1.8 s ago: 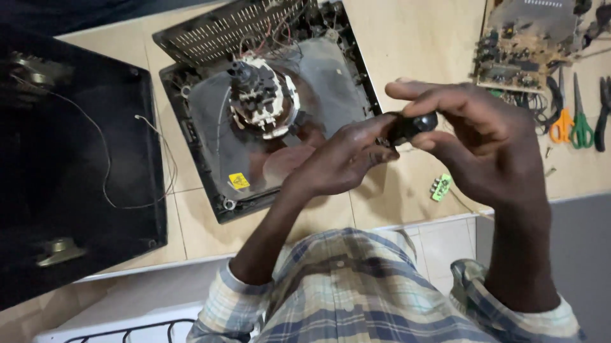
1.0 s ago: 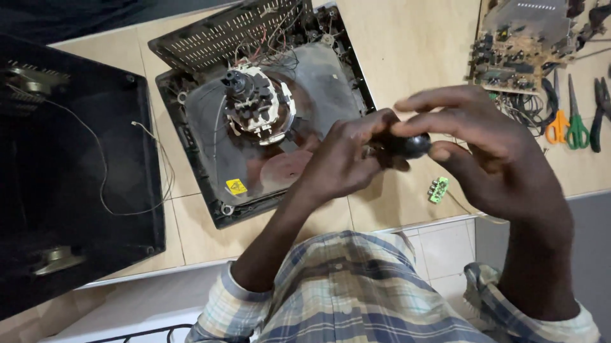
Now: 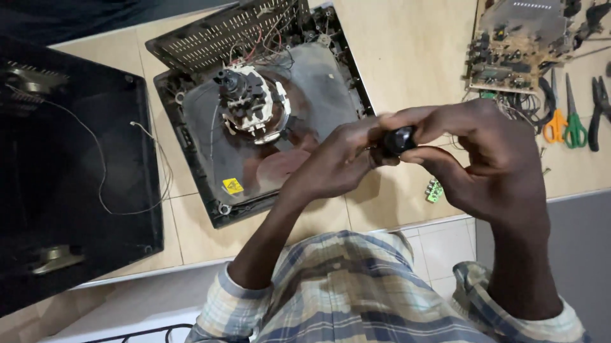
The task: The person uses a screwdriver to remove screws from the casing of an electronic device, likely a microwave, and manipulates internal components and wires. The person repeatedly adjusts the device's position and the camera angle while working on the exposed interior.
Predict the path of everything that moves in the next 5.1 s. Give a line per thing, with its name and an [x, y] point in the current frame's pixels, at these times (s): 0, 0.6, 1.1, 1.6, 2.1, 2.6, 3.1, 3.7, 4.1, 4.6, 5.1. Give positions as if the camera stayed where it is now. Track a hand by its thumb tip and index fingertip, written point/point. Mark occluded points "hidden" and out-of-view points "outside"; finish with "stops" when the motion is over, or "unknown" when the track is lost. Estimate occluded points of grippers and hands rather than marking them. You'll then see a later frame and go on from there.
black and yellow screwdriver: [398, 140] [399, 136] [395, 125] [387, 125] [392, 138] [358, 146] [357, 147] [418, 108] [407, 140] [537, 115] [442, 105]
open CRT television casing with picture tube: [264, 113] [264, 113] [264, 113] [264, 113] [264, 113] [264, 113] [264, 113] [269, 117] [274, 120] [285, 120] [281, 116]
screw with washer: hidden hidden hidden hidden hidden [521, 163] [523, 161] [509, 167] stops
left hand: [396, 149]/[417, 117] [393, 145]/[403, 131] [380, 144]/[394, 129] [379, 139]/[393, 126] [387, 144]/[398, 131] [377, 166]/[377, 149] [376, 170]/[378, 154] [323, 190]/[325, 177] [254, 211]/[261, 203] [259, 145]/[167, 71] [265, 77]/[242, 63]
right hand: [406, 152]/[420, 137] [407, 151]/[395, 129] [414, 144]/[429, 119] [368, 156]/[375, 154] [380, 155]/[382, 153] [516, 161]/[519, 158] [529, 170]/[530, 159] [408, 133]/[396, 133] [401, 160]/[390, 151] [535, 122]/[498, 117] [414, 111]/[429, 96]

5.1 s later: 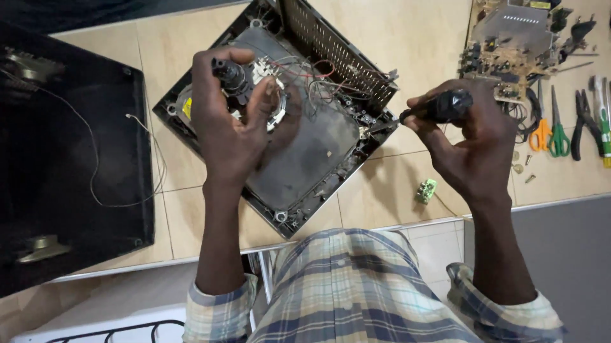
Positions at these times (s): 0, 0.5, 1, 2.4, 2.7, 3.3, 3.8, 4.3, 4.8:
black and yellow screwdriver: [434, 110] [425, 106] [378, 97] [383, 105] [372, 118] [394, 117] [376, 120] [384, 115] [359, 129]
open CRT television casing with picture tube: [279, 114] [274, 117] [274, 117] [269, 116] [267, 117] [267, 117] [261, 116] [264, 118] [265, 122]
left hand: [266, 74]/[245, 59] [270, 77]/[241, 61] [276, 79]/[242, 59] [368, 130]/[378, 90] [371, 132]/[390, 128] [393, 132]/[401, 118] [387, 130]/[398, 122] [374, 130]/[370, 119] [379, 138]/[390, 133]
right hand: [408, 114]/[422, 101] [402, 109]/[414, 99] [370, 115]/[373, 83] [386, 117]/[392, 102] [385, 130]/[381, 129] [379, 124]/[416, 118] [412, 121]/[392, 120] [364, 129]/[400, 101] [374, 131]/[370, 125]

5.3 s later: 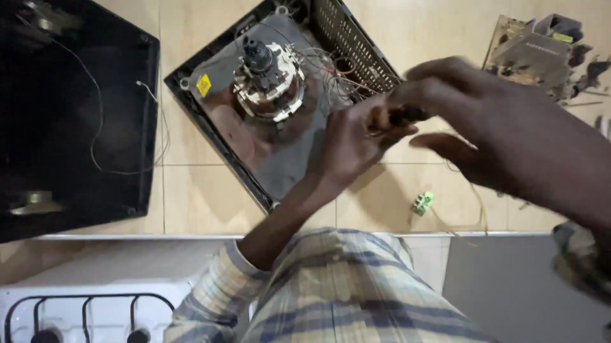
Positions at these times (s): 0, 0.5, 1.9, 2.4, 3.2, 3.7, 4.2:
black and yellow screwdriver: [399, 115] [445, 115] [447, 120] [440, 105] [346, 187] [356, 199] hidden
open CRT television casing with picture tube: [284, 103] [295, 102] [300, 103] [308, 105] [302, 110] [294, 124] [302, 122]
left hand: [412, 136]/[398, 123] [396, 128]/[427, 103] [412, 131]/[436, 119] [433, 125]/[446, 105] [355, 180]/[359, 163] [366, 195]/[370, 202] [346, 207]/[360, 207]
right hand: [429, 144]/[398, 107] [408, 118]/[425, 104] [495, 68]/[469, 96] [512, 45]/[497, 94] [372, 151]/[381, 200] [364, 183]/[364, 183] [377, 219]/[391, 226]

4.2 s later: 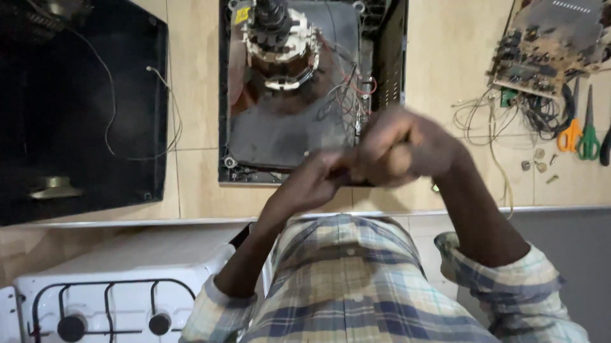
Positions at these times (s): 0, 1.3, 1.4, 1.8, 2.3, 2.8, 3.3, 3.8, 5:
left hand: [353, 175]/[368, 174] [338, 169]/[345, 170] [340, 173]/[347, 170] [345, 179]/[339, 183] [353, 173]/[350, 187] [351, 161]/[354, 162] [348, 169]/[337, 176] [357, 155]/[360, 153] [371, 173]/[390, 152]
right hand: [384, 168]/[400, 182] [330, 134]/[342, 159] [336, 128]/[339, 137] [321, 137]/[340, 181] [297, 177]/[325, 208] [351, 134]/[354, 154] [339, 145]/[348, 168] [364, 112]/[374, 131] [387, 189]/[364, 156]

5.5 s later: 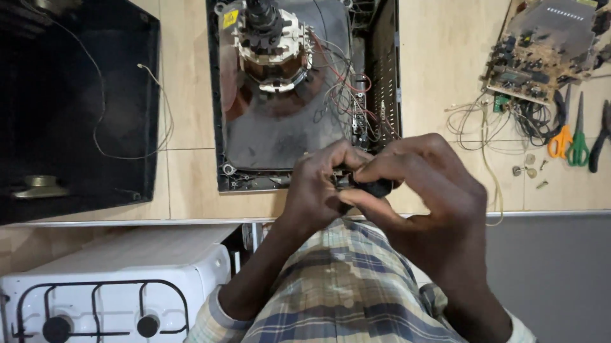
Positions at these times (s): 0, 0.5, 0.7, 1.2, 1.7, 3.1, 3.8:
black and yellow screwdriver: [368, 183] [380, 167] [378, 169] [378, 176] [387, 173] [355, 160] [337, 202]
screw with washer: hidden [346, 170] [346, 170] [346, 170] hidden hidden [371, 187]
left hand: [379, 210]/[367, 175] [386, 181]/[374, 159] [391, 192]/[371, 158] [387, 193]/[381, 166] [381, 186]/[387, 144] [371, 174]/[354, 155] [382, 219]/[357, 184]
right hand: [339, 202]/[364, 174] [369, 193]/[369, 151] [369, 179]/[374, 154] [369, 205]/[385, 175] [371, 194]/[379, 157] [356, 185]/[365, 167] [374, 191]/[374, 184]

